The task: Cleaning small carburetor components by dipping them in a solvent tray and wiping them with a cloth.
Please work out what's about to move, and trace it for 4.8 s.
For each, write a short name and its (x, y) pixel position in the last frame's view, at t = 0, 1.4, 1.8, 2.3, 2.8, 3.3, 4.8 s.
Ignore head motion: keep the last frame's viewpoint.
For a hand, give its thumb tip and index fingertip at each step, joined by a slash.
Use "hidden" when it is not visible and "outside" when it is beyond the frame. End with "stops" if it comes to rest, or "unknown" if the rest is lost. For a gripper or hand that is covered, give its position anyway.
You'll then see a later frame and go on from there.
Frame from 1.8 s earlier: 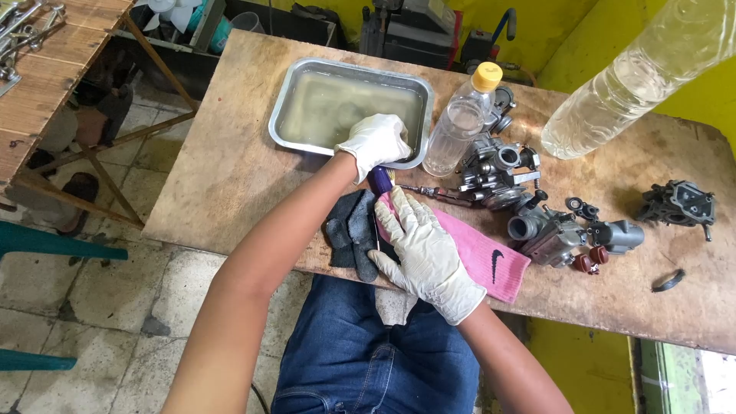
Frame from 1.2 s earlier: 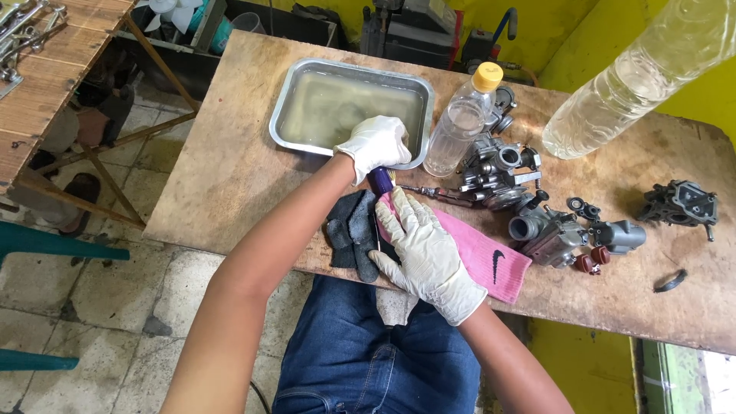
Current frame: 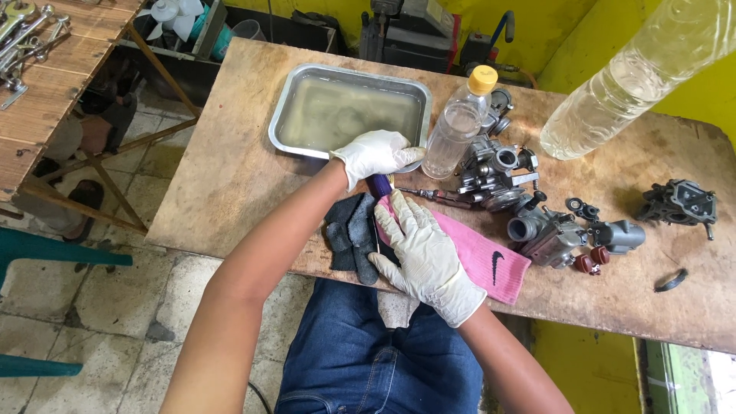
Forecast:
pink sock with black logo: (469, 246) (430, 233) (456, 250) (456, 248) (458, 249) (457, 247) (474, 223)
bunch of small dark screws: hidden hidden hidden (423, 231) (422, 229) (421, 226) (428, 210)
left hand: (424, 152)/(408, 164) (427, 143)/(413, 162) (449, 205)/(436, 212) (445, 202)/(428, 209) (451, 196)/(422, 216) (427, 198)/(418, 204) (421, 200)/(417, 198)
right hand: (370, 259)/(376, 206) (462, 247)/(463, 217) (489, 254)/(496, 229) (497, 266)/(506, 249) (483, 275)/(527, 251) (488, 277)/(525, 274) (538, 227)/(539, 228)

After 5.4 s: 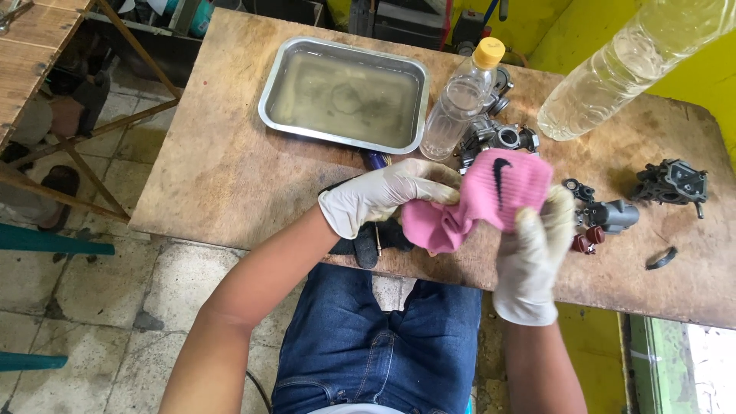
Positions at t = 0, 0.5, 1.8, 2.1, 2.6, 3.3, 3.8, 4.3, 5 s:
pink sock with black logo: (481, 200) (478, 224) (447, 210) (443, 209) (482, 246) (486, 229) (445, 193) (440, 180) (441, 193)
left hand: (460, 194)/(466, 181) (462, 191)/(479, 214) (470, 227)/(460, 182) (452, 211)/(448, 194) (489, 246)/(479, 251) (492, 232)/(488, 236) (455, 170)/(461, 169) (446, 163)/(452, 158) (457, 174)/(460, 176)
right hand: (524, 199)/(531, 187) (471, 234)/(499, 206) (445, 212)/(447, 199) (453, 216)/(464, 197) (516, 188)/(507, 154) (507, 173)/(498, 152) (495, 180)/(498, 158) (405, 276)/(414, 255) (458, 232)/(465, 230)

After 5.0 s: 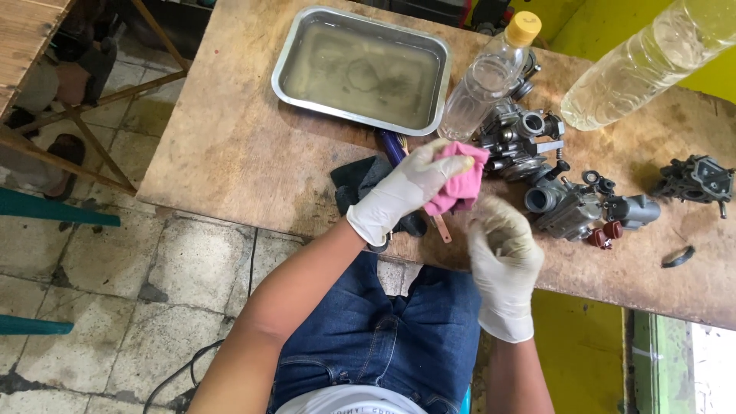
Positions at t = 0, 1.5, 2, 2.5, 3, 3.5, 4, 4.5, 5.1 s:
pink sock with black logo: (459, 177) (480, 194) (483, 186) (479, 185) (469, 185) (469, 191) (473, 193) (462, 185) (462, 185)
bunch of small dark screws: hidden (462, 215) (470, 206) (476, 199) (473, 200) (467, 204) stops
left hand: (479, 159)/(480, 160) (476, 165)/(478, 144) (482, 159)/(481, 138) (466, 158)/(467, 140) (462, 163)/(465, 143) (450, 162)/(455, 141) (449, 164)/(451, 130) (426, 99)/(424, 91) (321, 63)/(350, 51)
right hand: (474, 218)/(482, 217) (461, 240)/(453, 230) (449, 217)/(453, 216) (444, 228)/(446, 216) (484, 201)/(483, 190) (479, 215)/(479, 186) (515, 219)/(508, 202) (504, 233)/(500, 223) (502, 233)/(498, 224)

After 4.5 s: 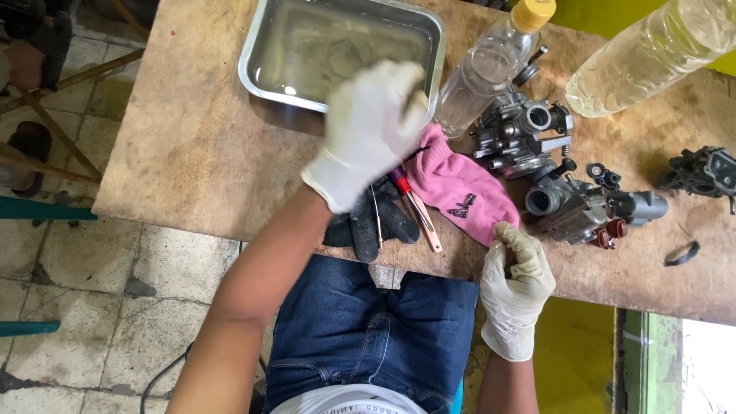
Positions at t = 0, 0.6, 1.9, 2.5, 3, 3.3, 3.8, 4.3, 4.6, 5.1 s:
left hand: (417, 93)/(415, 82) (296, 45)/(330, 31) (362, 91)/(376, 86) (362, 88)/(377, 86) (356, 94)/(360, 85) (352, 100)/(356, 93) (357, 95)/(364, 91) (328, 50)/(334, 49) (297, 36)/(320, 34) (312, 40)/(317, 34)

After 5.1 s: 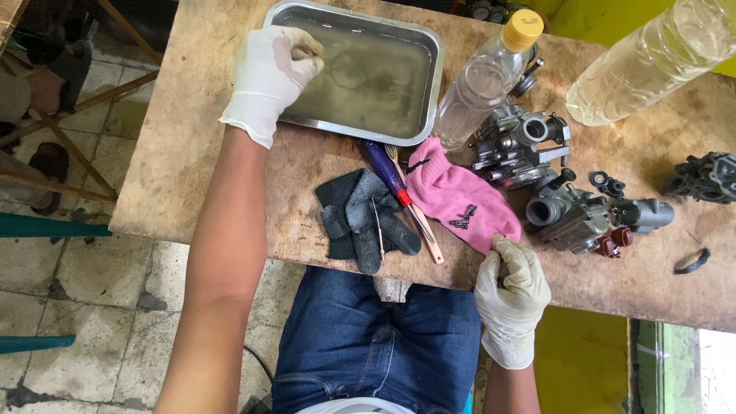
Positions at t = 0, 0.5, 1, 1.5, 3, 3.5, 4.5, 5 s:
left hand: (315, 61)/(319, 55) (353, 117)/(366, 119) (353, 125)/(351, 124) (346, 121)/(351, 120) (448, 197)/(446, 192) (469, 182)/(470, 180) (307, 56)/(330, 49) (309, 61)/(327, 41)

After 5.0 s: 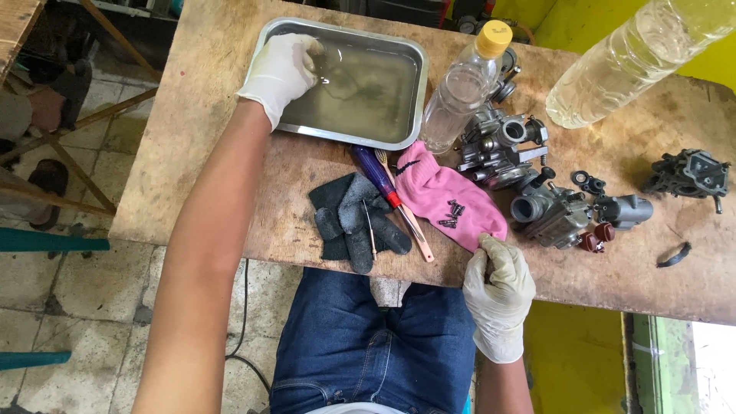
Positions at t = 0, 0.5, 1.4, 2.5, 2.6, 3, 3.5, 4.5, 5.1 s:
left hand: (302, 74)/(319, 55) (274, 64)/(305, 58) (271, 65)/(304, 43) (315, 96)/(306, 84) (309, 93)/(305, 89) (309, 104)/(301, 97) (307, 114)/(301, 110) (302, 111)/(305, 101) (361, 119)/(365, 107)

